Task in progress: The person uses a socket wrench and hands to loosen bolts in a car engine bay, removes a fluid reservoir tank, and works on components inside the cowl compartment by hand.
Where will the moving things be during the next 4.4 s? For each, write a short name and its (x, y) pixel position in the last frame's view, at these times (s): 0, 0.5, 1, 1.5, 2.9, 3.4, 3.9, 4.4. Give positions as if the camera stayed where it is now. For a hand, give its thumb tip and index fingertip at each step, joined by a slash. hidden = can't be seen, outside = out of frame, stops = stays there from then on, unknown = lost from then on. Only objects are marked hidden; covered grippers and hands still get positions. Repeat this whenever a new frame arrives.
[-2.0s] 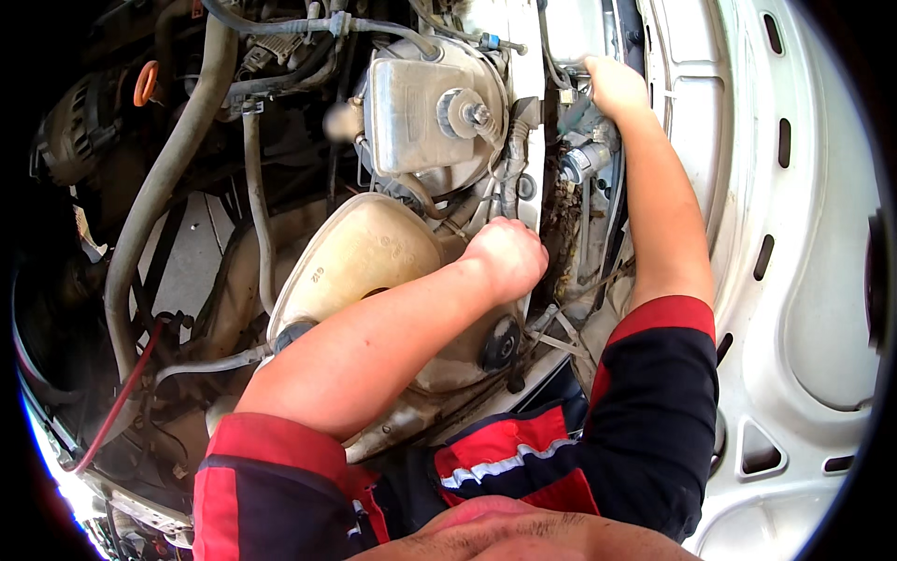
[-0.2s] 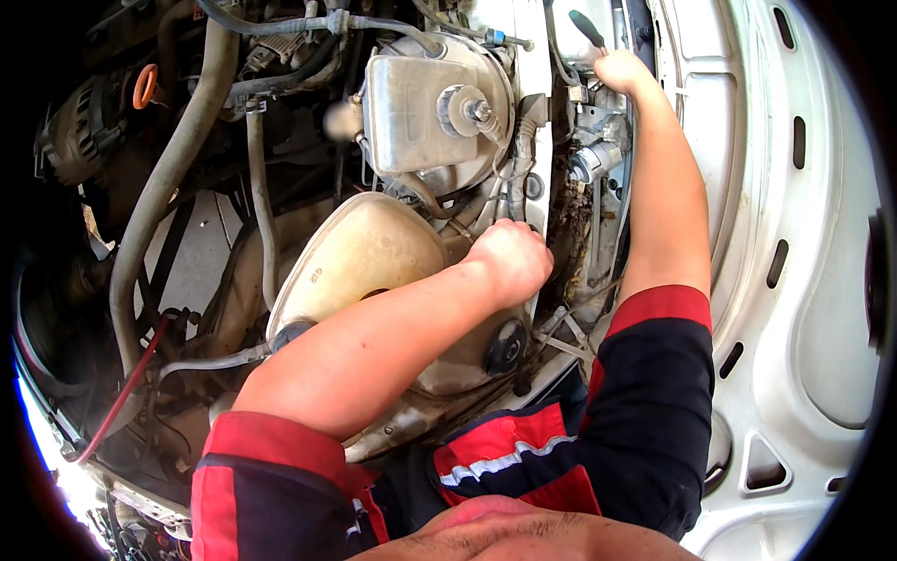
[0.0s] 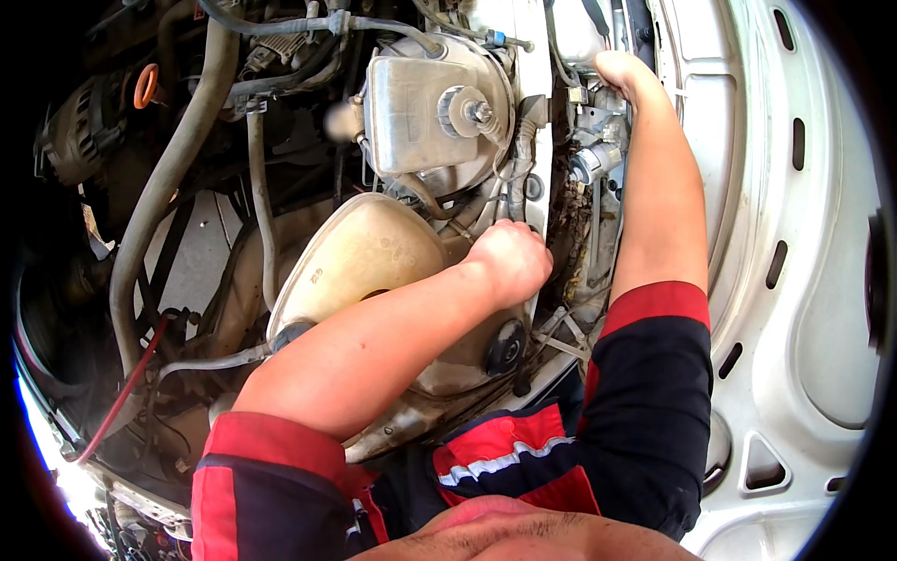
ratchet wrench with green and black handle: (603, 35) (595, 46) (587, 57) (584, 45) (599, 91) (590, 43) (588, 93) (591, 78)
right hand: (601, 72)/(600, 79) (602, 70)/(595, 62) (587, 73)/(592, 73) (584, 64)/(597, 68) (585, 78)/(598, 83) (583, 49)/(593, 55) (590, 85)/(591, 80) (579, 76)/(589, 75)

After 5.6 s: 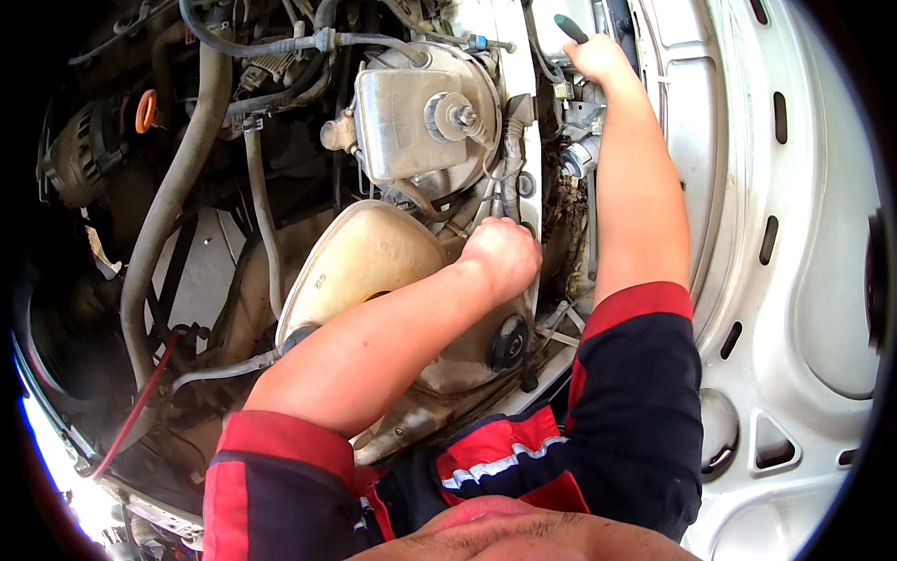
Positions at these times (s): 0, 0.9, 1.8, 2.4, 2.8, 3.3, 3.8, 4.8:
ratchet wrench with green and black handle: (580, 38) (573, 270) (585, 279) (585, 285) (589, 288) (592, 290) (573, 265) (591, 272)
chrome socket extension bar: hidden hidden hidden hidden (552, 228) (564, 228) (561, 222) (555, 208)
left hand: (513, 264)/(511, 259) (531, 228)/(537, 204) (543, 224)/(542, 225) (543, 234)/(540, 233) (549, 230)/(550, 230) (545, 242)/(522, 225) (556, 218)/(557, 209) (551, 218)/(534, 215)
right hand: (565, 48)/(576, 50) (574, 233)/(563, 227) (563, 215)/(583, 205) (563, 216)/(571, 204) (569, 218)/(574, 211) (583, 218)/(587, 214) (549, 210)/(569, 192) (574, 223)/(577, 201)

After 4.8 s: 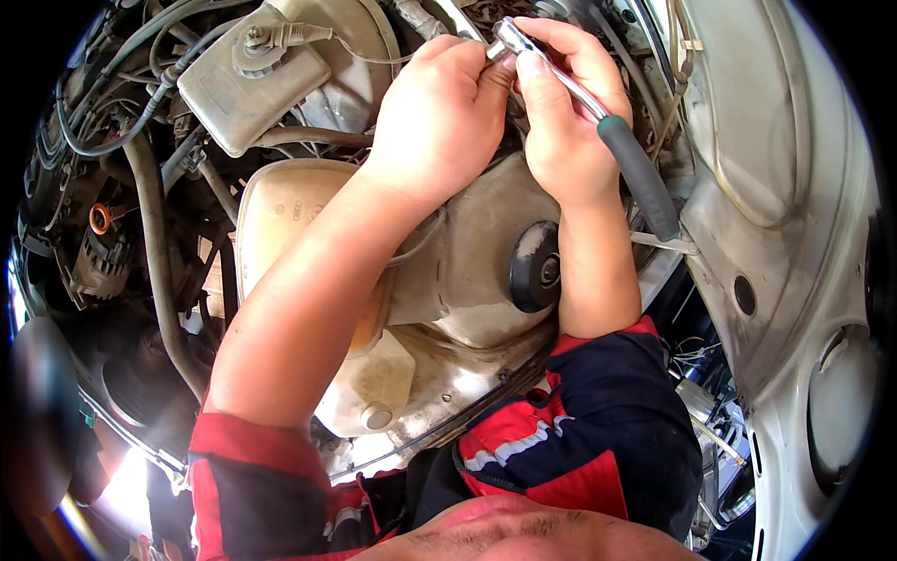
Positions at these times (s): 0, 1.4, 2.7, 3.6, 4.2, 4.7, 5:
ratchet wrench with green and black handle: (605, 122) (632, 103) (611, 119) (605, 76) (575, 81) (596, 116) outside
chrome socket extension bar: (496, 52) hidden (456, 33) (423, 18) (401, 8) (428, 12) (486, 79)
small chrome socket: hidden (496, 37) (479, 91) (460, 73) (446, 61) (477, 72) hidden
left hand: (505, 69)/(487, 77) (512, 51)/(516, 67) (468, 34)/(505, 43) (451, 13)/(481, 35) (424, 11)/(460, 30) (448, 8)/(486, 35) (476, 44)/(469, 73)
right hand: (529, 55)/(517, 25) (562, 44)/(540, 24) (532, 75)/(504, 47) (734, 51)/(714, 40) (613, 104)/(602, 67) (600, 145)/(609, 103) outside

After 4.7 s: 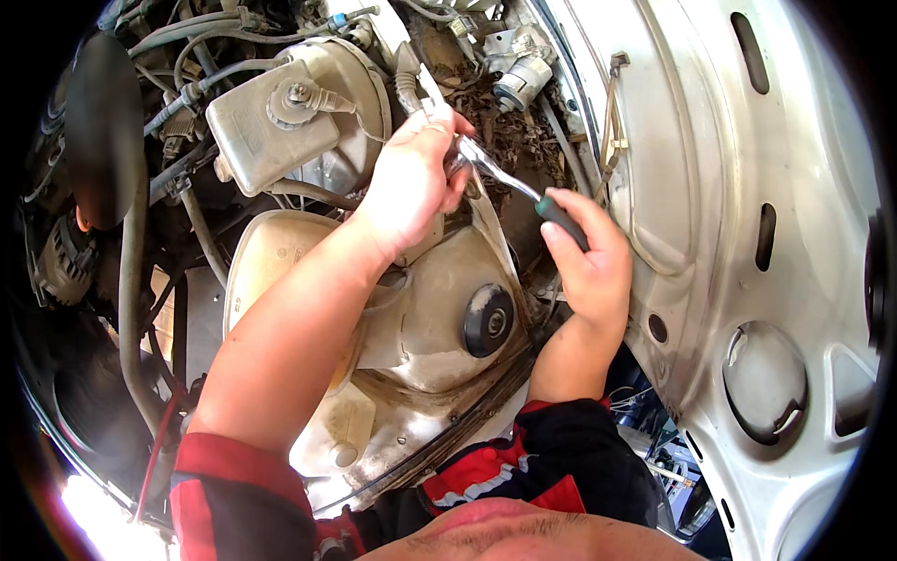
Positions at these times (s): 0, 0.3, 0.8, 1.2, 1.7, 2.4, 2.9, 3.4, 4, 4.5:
ratchet wrench with green and black handle: (540, 202) (551, 76) (511, 10) (502, 17) (503, 16) (496, 11) (517, 18) (514, 17) stops
chrome socket extension bar: (428, 105) (458, 166) (495, 247) hidden hidden hidden hidden hidden hidden hidden
left hand: (444, 106)/(467, 131) (457, 137)/(445, 159) (483, 257)/(464, 250) (477, 274)/(469, 274) stops
right hand: (541, 223)/(550, 191) (544, 102)/(561, 68) (512, 23)/(523, 18) (502, 26)/(513, 19) (511, 29)/(530, 30) (488, 16)/(505, 15) (512, 24)/(526, 25) (508, 23)/(523, 22) (505, 26)/(519, 14) (502, 29)/(517, 23)

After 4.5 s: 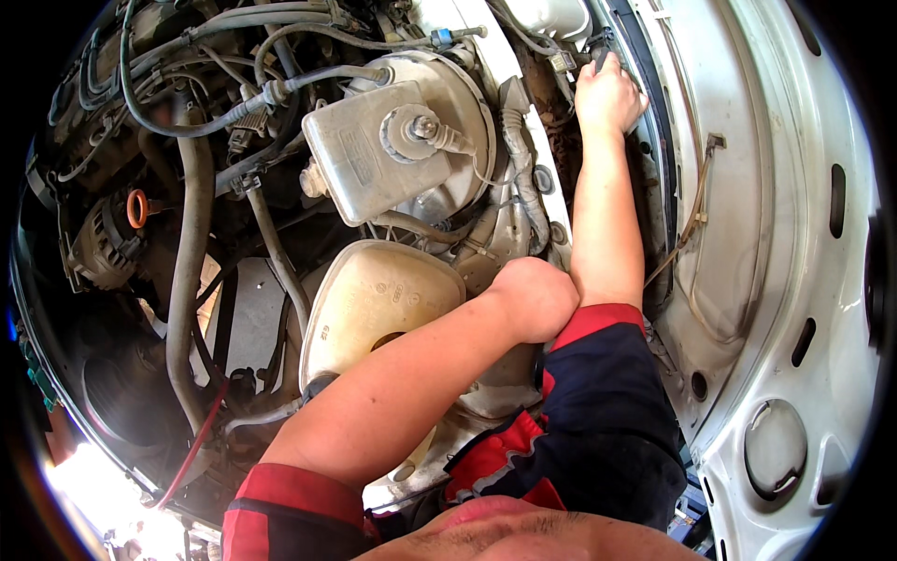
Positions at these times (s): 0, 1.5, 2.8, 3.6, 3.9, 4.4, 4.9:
ratchet wrench with green and black handle: (600, 56) hidden (592, 42) (632, 105) (528, 168) (546, 195) (550, 190)
left hand: (550, 313)/(543, 312) (559, 302)/(548, 301) (565, 297)/(551, 295) (570, 168)/(567, 179) (531, 136)/(549, 168) (568, 181)/(565, 210) (571, 179)/(557, 211)
right hand: (593, 65)/(608, 61) (571, 15)/(593, 30) (604, 31)/(601, 29) (624, 123)/(632, 96) (546, 249)/(552, 220) (574, 35)/(571, 34) (566, 41)/(566, 41)

